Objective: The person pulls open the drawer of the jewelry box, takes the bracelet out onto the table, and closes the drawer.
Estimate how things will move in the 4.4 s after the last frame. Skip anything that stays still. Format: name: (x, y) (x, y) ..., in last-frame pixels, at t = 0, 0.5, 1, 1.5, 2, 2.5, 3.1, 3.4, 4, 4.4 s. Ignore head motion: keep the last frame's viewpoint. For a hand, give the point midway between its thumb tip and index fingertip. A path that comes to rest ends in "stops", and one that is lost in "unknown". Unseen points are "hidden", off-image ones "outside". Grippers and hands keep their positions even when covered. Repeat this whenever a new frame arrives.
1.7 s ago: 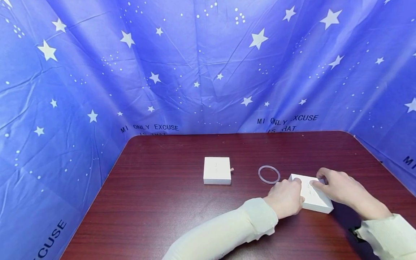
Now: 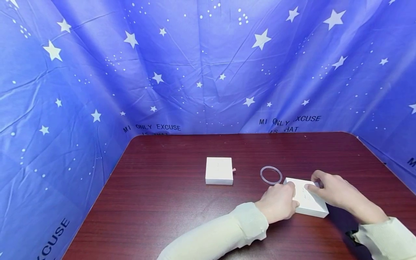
white jewelry box with sliding drawer: (306, 197) (305, 197) (302, 197) (300, 198) (296, 197) (292, 197) (290, 197) (288, 196) (284, 196) (282, 196)
left hand: (301, 201) (300, 201) (297, 202) (294, 202) (291, 201) (288, 201) (284, 200) (283, 200) (279, 200) (276, 200)
right hand: (315, 186) (313, 187) (311, 187) (308, 187) (304, 187) (301, 186) (298, 186) (297, 186) (293, 186) (290, 185)

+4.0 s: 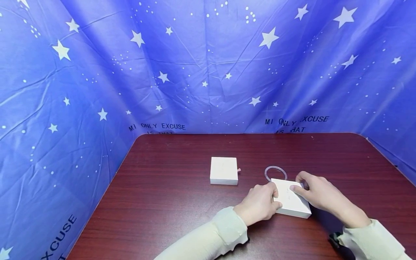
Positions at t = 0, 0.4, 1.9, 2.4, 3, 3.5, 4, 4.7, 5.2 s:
white jewelry box with sliding drawer: (291, 198) (289, 198) (282, 197) (281, 197) (281, 197) (280, 197) (278, 198) (274, 199) (271, 200)
left hand: (284, 201) (282, 202) (276, 202) unknown
right hand: (299, 187) (296, 187) (291, 185) (289, 186) (289, 186) (289, 186) (286, 186) (284, 188) (280, 188)

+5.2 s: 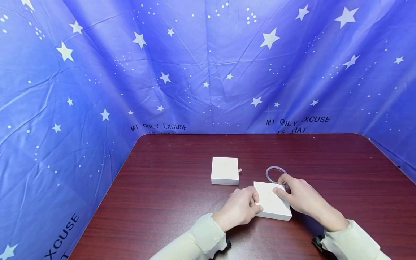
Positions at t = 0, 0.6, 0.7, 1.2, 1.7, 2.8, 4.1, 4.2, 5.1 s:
white jewelry box with sliding drawer: (272, 200) (269, 201) (268, 201) (265, 201) (263, 201) (257, 201) (247, 200) (247, 200) (242, 201)
left hand: (265, 207) (261, 208) (261, 208) (258, 209) (256, 209) (249, 209) (240, 209) (239, 208) (234, 208)
right hand: (281, 188) (279, 189) (278, 189) (277, 189) (275, 189) (268, 189) (260, 188) (260, 188) (256, 188)

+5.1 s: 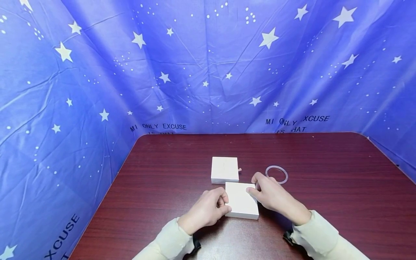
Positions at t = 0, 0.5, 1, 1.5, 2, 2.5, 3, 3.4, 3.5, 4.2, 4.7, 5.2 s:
white jewelry box with sliding drawer: (242, 200) (240, 201) (238, 199) (235, 199) (233, 198) (230, 198) (228, 199) stops
left hand: (234, 208) (231, 208) (230, 207) (227, 207) (225, 207) (223, 207) (221, 207) (218, 207) (218, 206) (216, 203) (216, 198) (217, 194)
right hand: (256, 187) (255, 187) (255, 189) (252, 190) (250, 191) (248, 191) (246, 191) (244, 192) (244, 192) (244, 191) (249, 193) (250, 197)

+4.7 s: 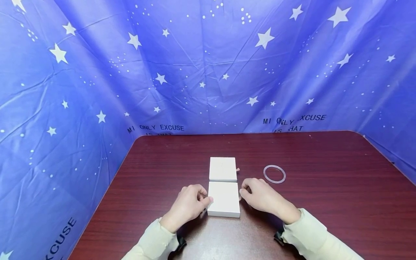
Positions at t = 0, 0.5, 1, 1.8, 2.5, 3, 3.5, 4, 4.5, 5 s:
right hand: (247, 193) (248, 198) (248, 201) (249, 202) (247, 201) (248, 201) (249, 201) (250, 201) stops

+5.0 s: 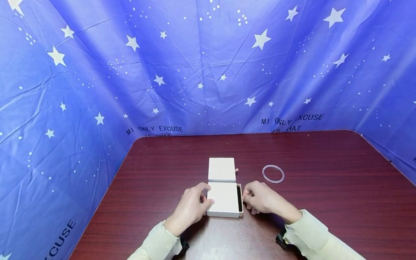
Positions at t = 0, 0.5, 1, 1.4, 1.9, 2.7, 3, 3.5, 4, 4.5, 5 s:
right hand: (252, 201) (253, 200) (254, 201) (255, 201) (256, 201) (258, 201) (259, 201) stops

